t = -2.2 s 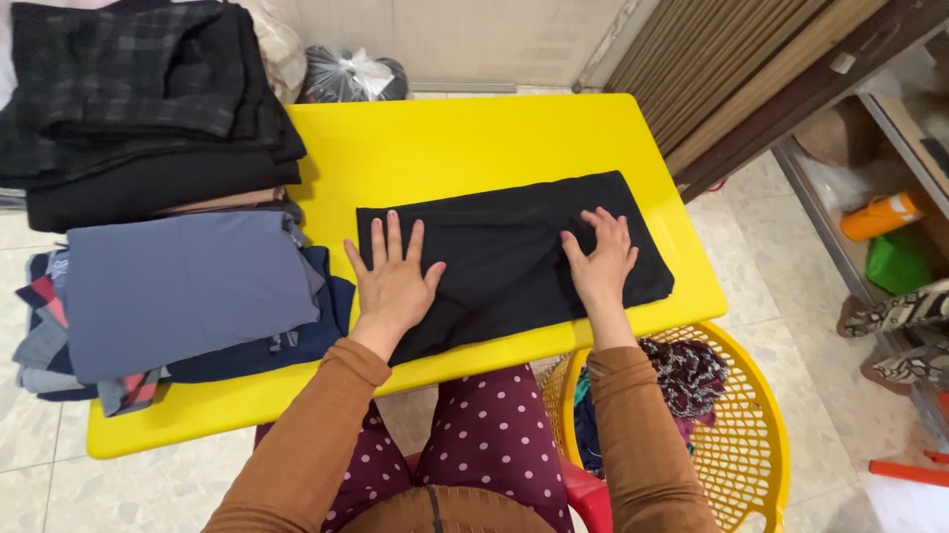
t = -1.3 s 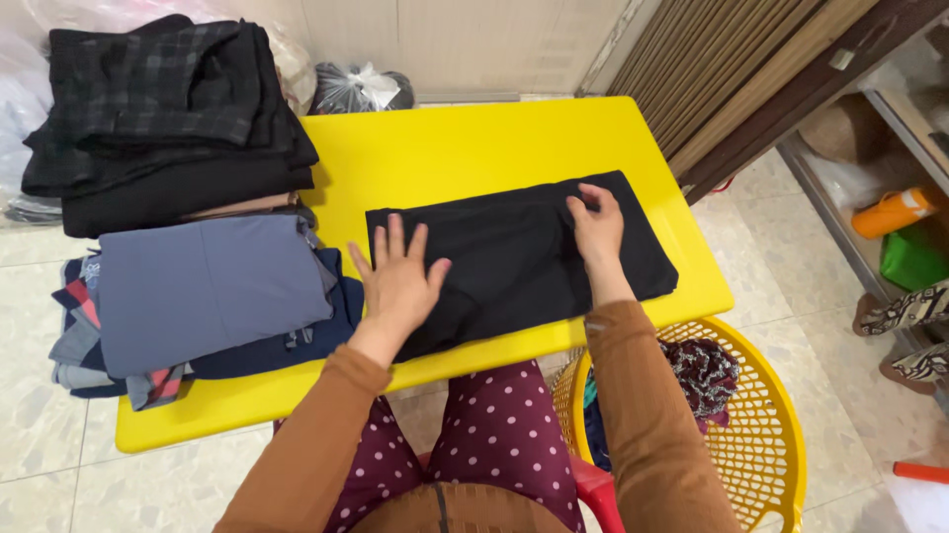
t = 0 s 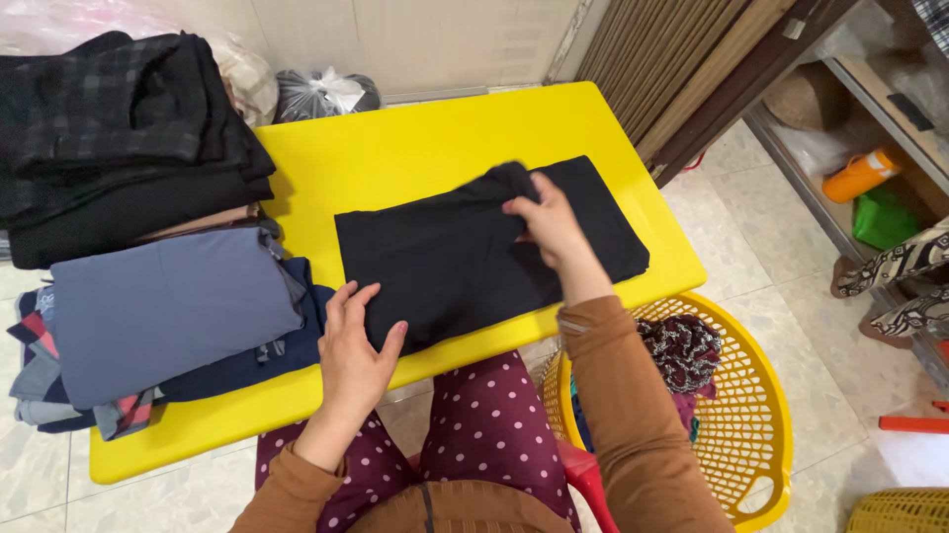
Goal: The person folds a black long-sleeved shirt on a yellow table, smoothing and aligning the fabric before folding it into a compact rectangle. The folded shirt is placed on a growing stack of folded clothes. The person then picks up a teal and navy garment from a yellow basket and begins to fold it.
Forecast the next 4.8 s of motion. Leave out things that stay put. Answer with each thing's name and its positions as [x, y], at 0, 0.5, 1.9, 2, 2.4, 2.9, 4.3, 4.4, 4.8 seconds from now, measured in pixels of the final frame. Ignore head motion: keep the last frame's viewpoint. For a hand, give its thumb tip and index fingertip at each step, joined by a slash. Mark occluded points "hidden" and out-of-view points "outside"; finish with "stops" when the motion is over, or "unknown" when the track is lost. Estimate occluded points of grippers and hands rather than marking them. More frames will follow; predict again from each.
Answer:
black long-sleeved shirt: [489, 252] [520, 255] [510, 203] stops
left hand: [403, 326]/[372, 285] [413, 292]/[378, 266] [440, 201]/[437, 159] [468, 232]/[456, 187] [472, 245]/[453, 201] [466, 290]/[462, 217] [371, 210]/[342, 182] [405, 223]/[375, 178] [439, 248]/[422, 206]
right hand: [508, 206]/[510, 186] [614, 211]/[653, 183] [485, 268]/[491, 227] [479, 243]/[486, 200] [529, 204]/[542, 170] [583, 233]/[598, 171] [599, 171]/[637, 110] [540, 192]/[578, 140] [451, 235]/[446, 196]

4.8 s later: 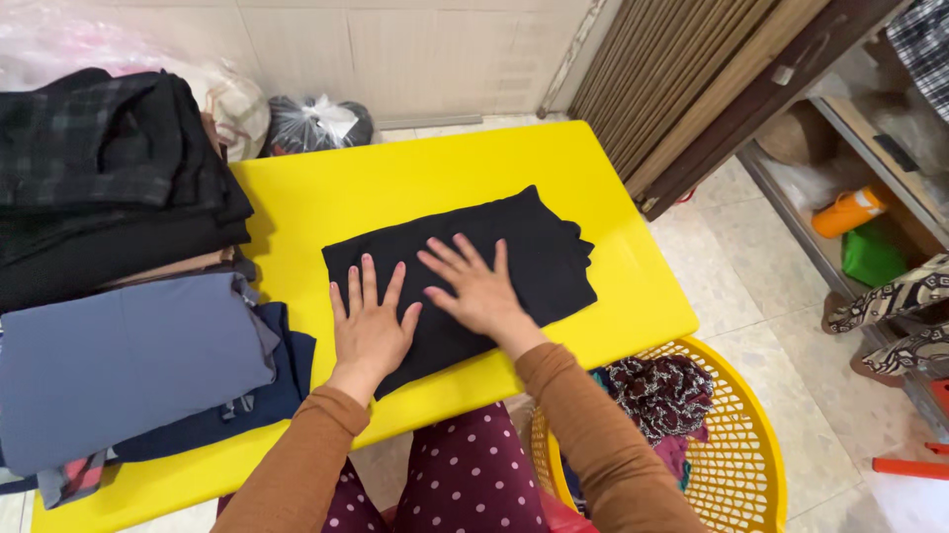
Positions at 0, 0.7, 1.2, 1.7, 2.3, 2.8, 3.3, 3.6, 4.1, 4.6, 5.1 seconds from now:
black long-sleeved shirt: [457, 287] [457, 287] [460, 296] [417, 299] [419, 296] [419, 296] [451, 348] [454, 375] [457, 338] [442, 340] [449, 342]
left hand: [417, 311]/[399, 267] [426, 320]/[396, 268] [399, 324]/[387, 273] [460, 342]/[441, 289] [449, 344]/[420, 292] [452, 452]/[456, 355] [480, 462]/[490, 425] [462, 465]/[473, 419] [386, 345]/[361, 328] [426, 390]/[410, 396] [436, 398]/[410, 403]
right hand: [430, 297]/[424, 255] [597, 237]/[613, 222] [550, 295]/[577, 290] [491, 310]/[498, 259] [575, 308]/[582, 262] [508, 426]/[485, 359] [557, 444]/[536, 398] [568, 415]/[548, 392] [471, 284]/[478, 237] [516, 349]/[525, 339] [502, 348]/[510, 331]

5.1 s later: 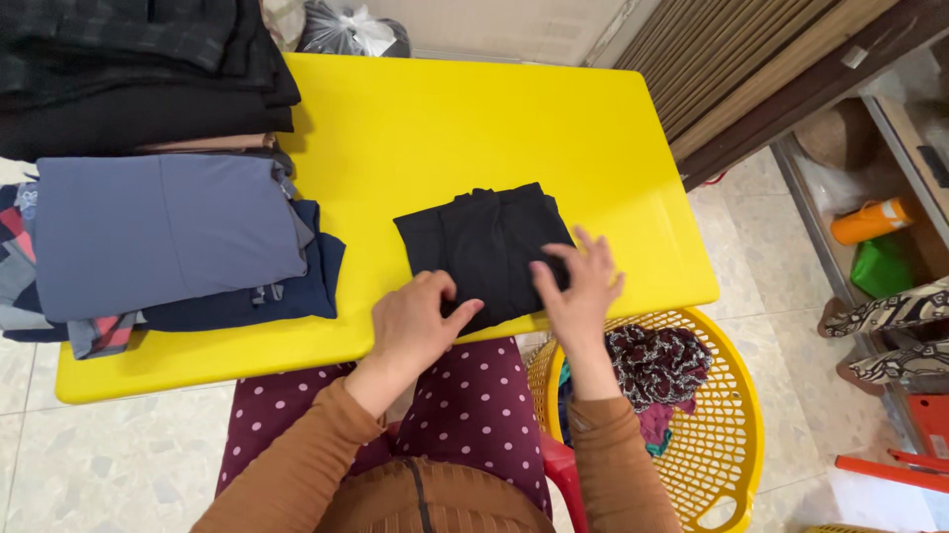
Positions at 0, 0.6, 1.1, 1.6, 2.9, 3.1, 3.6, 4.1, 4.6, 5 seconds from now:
black long-sleeved shirt: [489, 256] [482, 256] [490, 258] [492, 257] [473, 252] [473, 254] [488, 242] [473, 231] [475, 248] [475, 248]
left hand: [473, 303]/[446, 304] [442, 272]/[427, 273] [430, 214]/[420, 215] [485, 295]/[463, 237] [469, 260]/[447, 206] [473, 270]/[445, 213] [471, 246]/[484, 189] [476, 295]/[460, 237] [474, 308]/[455, 251] [471, 311]/[453, 255]
right hand: [540, 272]/[552, 257] [528, 252]/[536, 237] [512, 225]/[519, 225] [471, 254]/[461, 216] [458, 244]/[453, 201] [470, 226]/[470, 184] [524, 237]/[554, 204] [458, 222]/[450, 176] [465, 187]/[466, 157] [424, 179]/[427, 171]

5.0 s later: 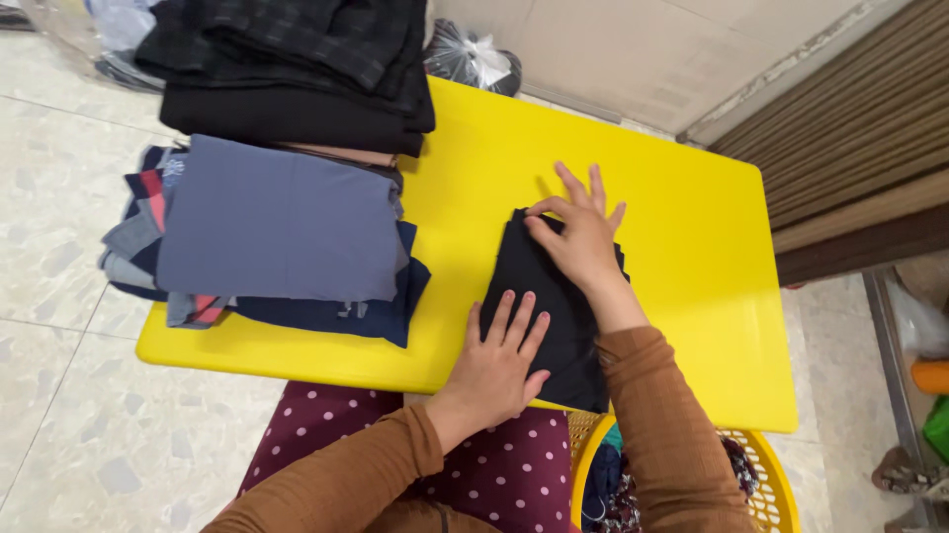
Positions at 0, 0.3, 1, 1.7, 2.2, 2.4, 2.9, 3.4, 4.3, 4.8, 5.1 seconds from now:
black long-sleeved shirt: [556, 308] [556, 308] [556, 308] [556, 308] [557, 311] [568, 307] [557, 315] [565, 325] stops
left hand: [544, 376]/[542, 316] [544, 376]/[541, 315] [542, 381]/[542, 320] [568, 322]/[568, 278] [554, 299]/[562, 256] [553, 322]/[552, 264] [535, 384]/[521, 308] [555, 328]/[568, 268] [556, 320]/[558, 269] [551, 323]/[554, 272] [521, 306]/[479, 244]
right hand: [530, 230]/[535, 222] [514, 221]/[518, 221] [552, 252]/[560, 218] [602, 370]/[669, 342] [531, 371]/[553, 321] [581, 376]/[587, 325] [627, 341]/[634, 304] [587, 308]/[635, 266] [593, 321]/[621, 288] [619, 324]/[656, 300] [615, 348]/[679, 339]

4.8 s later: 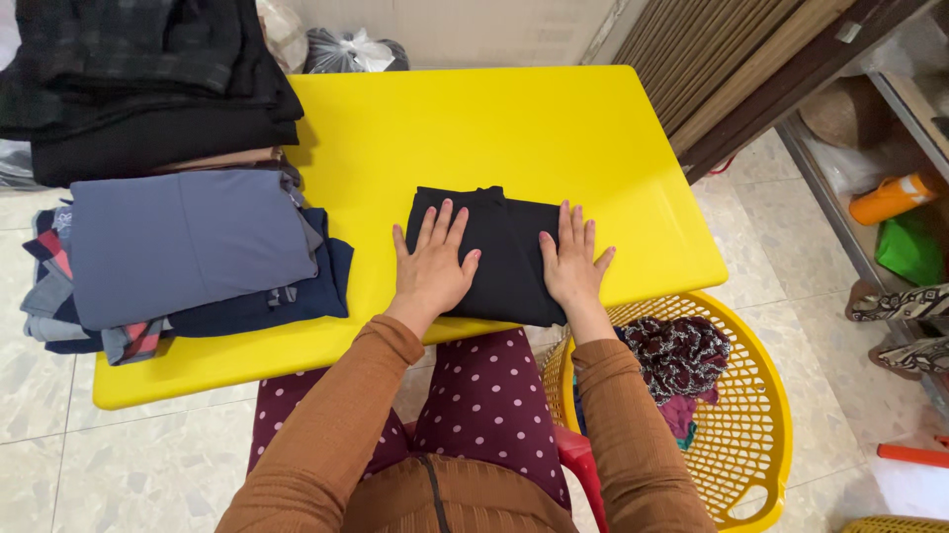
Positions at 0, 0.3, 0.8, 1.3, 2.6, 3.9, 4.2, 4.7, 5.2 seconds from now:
black long-sleeved shirt: [492, 255] [487, 258] [493, 285] [313, 238] [214, 260] [264, 257] stops
teal and navy garment: [591, 393] [591, 393] [591, 393] [591, 393] [591, 393] [591, 393] [591, 393] [591, 393] [637, 389]
left hand: [474, 255]/[461, 210] [442, 250]/[384, 208] [468, 279]/[452, 254] [237, 254]/[183, 207] [188, 231]/[151, 171] [532, 282]/[508, 232] [618, 291]/[606, 241] [638, 290]/[632, 238] [634, 288]/[629, 240]
right hand: [540, 237]/[565, 205] [540, 258]/[593, 231] [523, 312]/[566, 254] [372, 265]/[405, 168] [218, 266]/[194, 198] [617, 284]/[634, 253] [695, 314]/[729, 294] [625, 407]/[641, 397] [689, 392]/[692, 400]

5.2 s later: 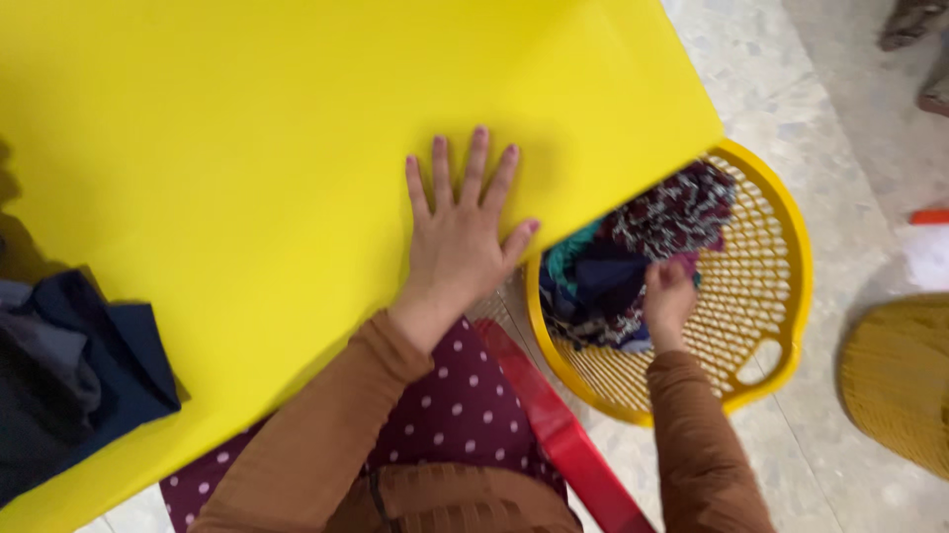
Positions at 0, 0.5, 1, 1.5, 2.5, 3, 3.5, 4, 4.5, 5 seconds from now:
teal and navy garment: [596, 274] [665, 330] [510, 443] [551, 320] [361, 125] [383, 131] [298, 157] [377, 131] [317, 134] [334, 189]
left hand: [533, 221]/[510, 147] [467, 286]/[458, 224] [506, 299]/[497, 258] [519, 343]/[537, 323] [206, 201]/[43, 126] [256, 184]/[242, 158] [305, 271]/[239, 212] [298, 208]/[258, 143] [265, 250]/[208, 204] [200, 253]/[218, 251]
right hand: [653, 264]/[657, 270] outside [483, 267]/[488, 251] [547, 317]/[561, 274] [625, 58]/[629, 16] [491, 232]/[515, 162] [486, 244]/[496, 221] [460, 179]/[504, 107] [404, 133]/[411, 44] [451, 197]/[440, 184]

